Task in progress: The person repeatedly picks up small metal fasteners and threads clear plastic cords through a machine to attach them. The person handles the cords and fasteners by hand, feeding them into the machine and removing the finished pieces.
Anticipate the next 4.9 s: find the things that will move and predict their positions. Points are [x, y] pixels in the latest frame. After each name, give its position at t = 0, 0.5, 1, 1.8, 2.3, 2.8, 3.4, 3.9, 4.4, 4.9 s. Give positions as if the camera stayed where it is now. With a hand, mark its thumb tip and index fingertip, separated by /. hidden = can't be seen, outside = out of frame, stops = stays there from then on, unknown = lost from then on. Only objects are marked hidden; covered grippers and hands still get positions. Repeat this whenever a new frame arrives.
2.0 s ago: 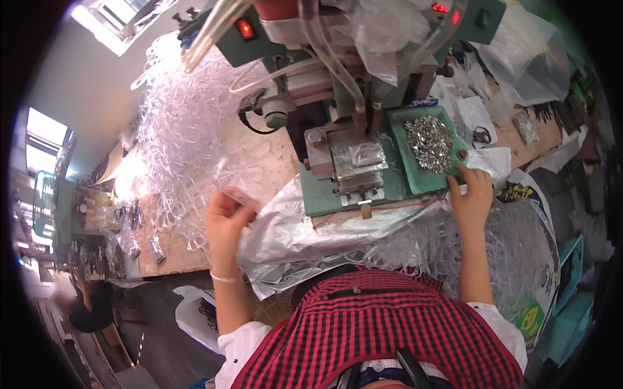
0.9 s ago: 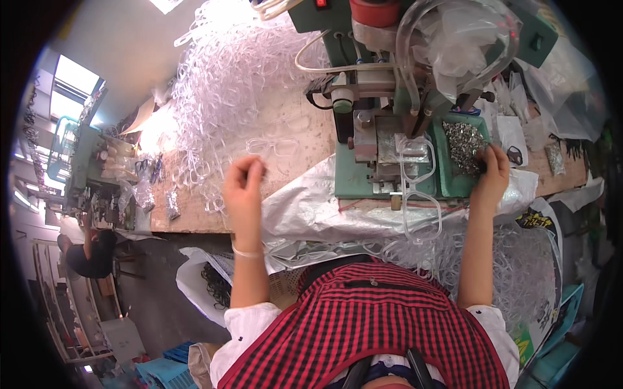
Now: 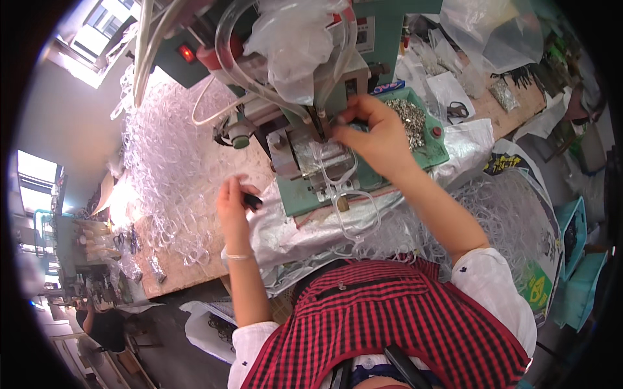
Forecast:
clear plastic eyeglass frame: [238, 187] [181, 133] [346, 185] [348, 190] [348, 190] [348, 190] hidden hidden hidden hidden
clear plastic eyeglass frame: hidden hidden hidden hidden [221, 187] [215, 189] [346, 187] stops
clear plastic eyeglass frame: hidden hidden hidden hidden hidden hidden [220, 186] [220, 186] [220, 186] [206, 167]
left hand: [231, 179]/[242, 177] [186, 144]/[192, 123] [328, 177]/[357, 186] [357, 295]/[375, 271] [215, 190]/[215, 185] [214, 190]/[212, 178] [335, 173]/[363, 185] [314, 211]/[328, 211] [208, 164]/[207, 162] [210, 170]/[212, 172]
right hand: [337, 135]/[339, 109] [323, 143]/[327, 104] [401, 133]/[403, 126] [404, 124]/[400, 117] [432, 145]/[431, 137] [335, 140]/[339, 108] [398, 133]/[400, 124] [384, 119]/[385, 114] [388, 115]/[384, 111] [375, 144]/[372, 129]

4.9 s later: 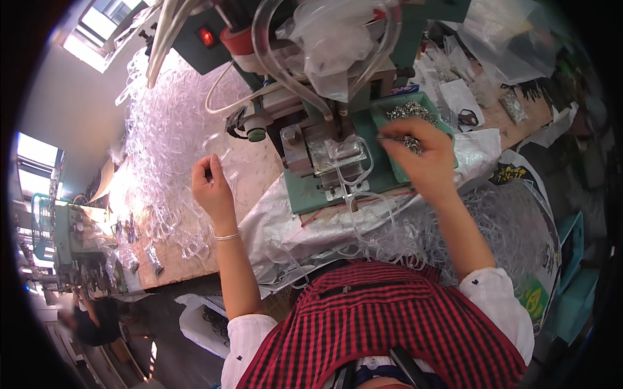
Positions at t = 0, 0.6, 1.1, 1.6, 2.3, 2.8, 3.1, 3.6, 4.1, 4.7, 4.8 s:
clear plastic eyeglass frame: [214, 156] [239, 107] [240, 110] [244, 176] [355, 180] [363, 189] [363, 189] [363, 189] [363, 189] hidden hidden
clear plastic eyeglass frame: hidden hidden hidden hidden hidden hidden hidden [225, 153] [236, 170] [337, 200] [364, 184]
left hand: [216, 159]/[218, 162] [216, 133]/[212, 127] [215, 121]/[217, 109] [216, 176]/[216, 165] [336, 199]/[334, 200] [358, 208]/[343, 198] [296, 229]/[299, 226] [223, 147]/[221, 147] [235, 172]/[235, 170] [331, 194]/[327, 191] [351, 197]/[355, 196]
right hand: [390, 145]/[389, 129] [339, 137]/[346, 98] [338, 140]/[347, 98] [347, 137]/[349, 99] [416, 133]/[419, 105] [414, 136]/[417, 133] [421, 138]/[419, 132] [438, 151]/[439, 143] [352, 138]/[361, 102] [389, 140]/[386, 123] [412, 138]/[414, 128]

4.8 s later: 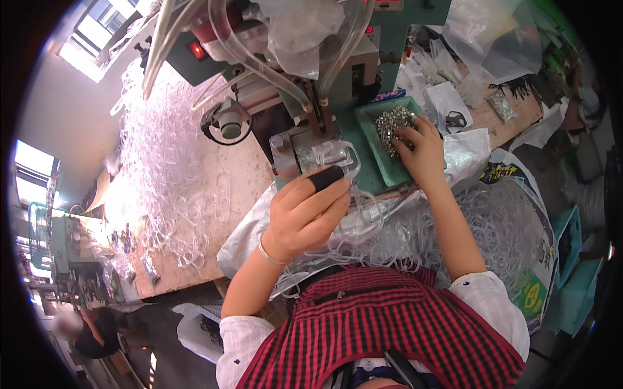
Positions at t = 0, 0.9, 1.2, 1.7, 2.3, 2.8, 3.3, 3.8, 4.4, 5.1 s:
clear plastic eyeglass frame: [224, 196] [217, 192] [219, 177] [231, 185] [278, 173] [351, 188] [345, 194] [345, 194] [345, 194] hidden
clear plastic eyeglass frame: hidden hidden hidden hidden hidden hidden [193, 211] [212, 196] [215, 168] [346, 188]
left hand: [337, 201]/[341, 199] [217, 181]/[207, 179] [227, 183]/[225, 183] [236, 184]/[232, 187] [271, 181]/[253, 187] [345, 212]/[343, 210] [192, 216]/[190, 208] [208, 193]/[209, 190] [209, 177]/[201, 173] [337, 202]/[340, 203]
right hand: [398, 142]/[400, 132] [385, 122]/[385, 116] [430, 151]/[430, 144] [333, 145]/[340, 115] [351, 155]/[349, 126] [402, 130]/[400, 124] [390, 128]/[388, 121] [416, 157]/[414, 151] [332, 144]/[339, 107] [400, 141]/[402, 132]

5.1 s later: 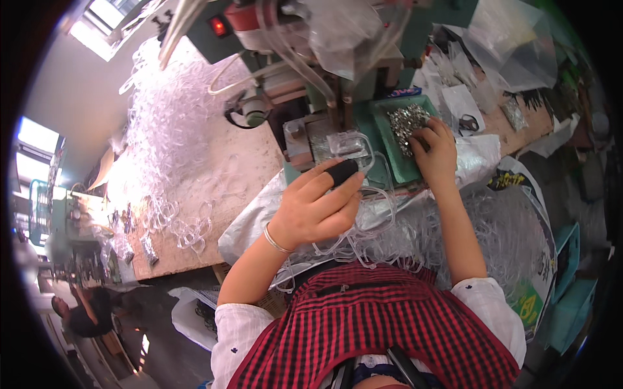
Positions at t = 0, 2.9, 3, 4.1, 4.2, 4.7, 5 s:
clear plastic eyeglass frame: hidden [197, 221] [197, 221] [234, 169] [224, 162] [237, 116] [364, 182]
left hand: [352, 194]/[356, 195] [211, 229]/[199, 207] [197, 237]/[185, 215] [218, 168]/[226, 163] [225, 163]/[232, 146] [242, 138]/[255, 114] [346, 174]/[372, 186]
right hand: [416, 140]/[419, 131] [437, 134]/[436, 127] [440, 136]/[439, 129] [356, 137]/[368, 104] [350, 136]/[361, 101] [351, 149]/[361, 108] [429, 134]/[434, 114]

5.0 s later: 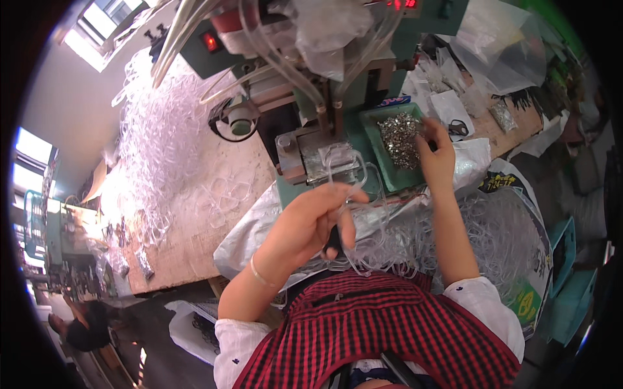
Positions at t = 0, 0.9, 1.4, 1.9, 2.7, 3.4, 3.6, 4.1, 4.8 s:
clear plastic eyeglass frame: hidden [227, 195] [211, 176] [224, 172] [354, 191] [347, 197] [347, 197] [347, 197] hidden
clear plastic eyeglass frame: hidden hidden hidden hidden hidden [213, 202] [218, 199] [227, 169] [307, 204]
left hand: [335, 186]/[360, 196] [240, 241]/[241, 230] [212, 180]/[211, 175] [211, 179]/[207, 172] [342, 210]/[345, 205] [209, 203]/[204, 190] [216, 203]/[216, 197] [223, 173]/[226, 168] [312, 194]/[309, 192]
right hand: [414, 141]/[419, 121] [407, 141]/[406, 136] [423, 161]/[422, 153] [338, 147]/[350, 107] [413, 169]/[417, 153] [394, 137]/[394, 130] [413, 152]/[414, 146] [346, 142]/[353, 122] [381, 141]/[384, 109]

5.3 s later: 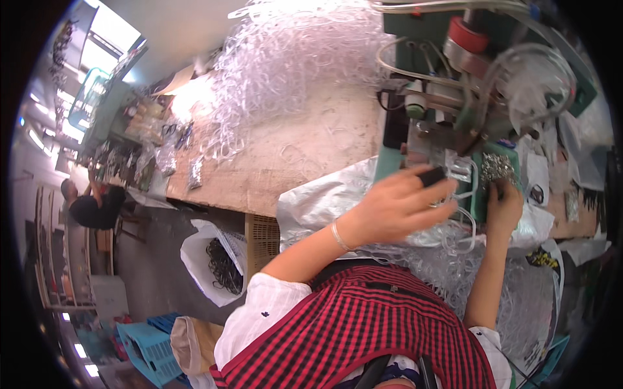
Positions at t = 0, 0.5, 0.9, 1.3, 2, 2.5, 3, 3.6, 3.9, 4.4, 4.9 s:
clear plastic eyeglass frame: hidden [283, 104] [300, 124] [322, 129] [462, 214] [468, 196] [466, 202] [466, 202] [466, 202] [466, 202] hidden
clear plastic eyeglass frame: hidden hidden hidden hidden [324, 137] [324, 137] [324, 137] [324, 137] [325, 115] [361, 118] [454, 194]
left hand: [426, 202]/[434, 195] [287, 111]/[277, 107] [303, 125]/[300, 123] [319, 126]/[325, 121] [451, 234]/[436, 219] [463, 237]/[454, 211] [404, 211]/[414, 204] [319, 126]/[319, 121] [319, 108]/[321, 112] [344, 123]/[342, 112] [440, 205]/[451, 201]
right hand: [496, 189]/[501, 181] [503, 178]/[504, 171] [505, 202]/[508, 193] [460, 156]/[475, 133] [492, 182]/[498, 175] [504, 177]/[507, 176] [502, 173]/[504, 169] [506, 200]/[509, 194] [491, 186]/[493, 179] [457, 155]/[472, 129] [492, 183]/[497, 174]

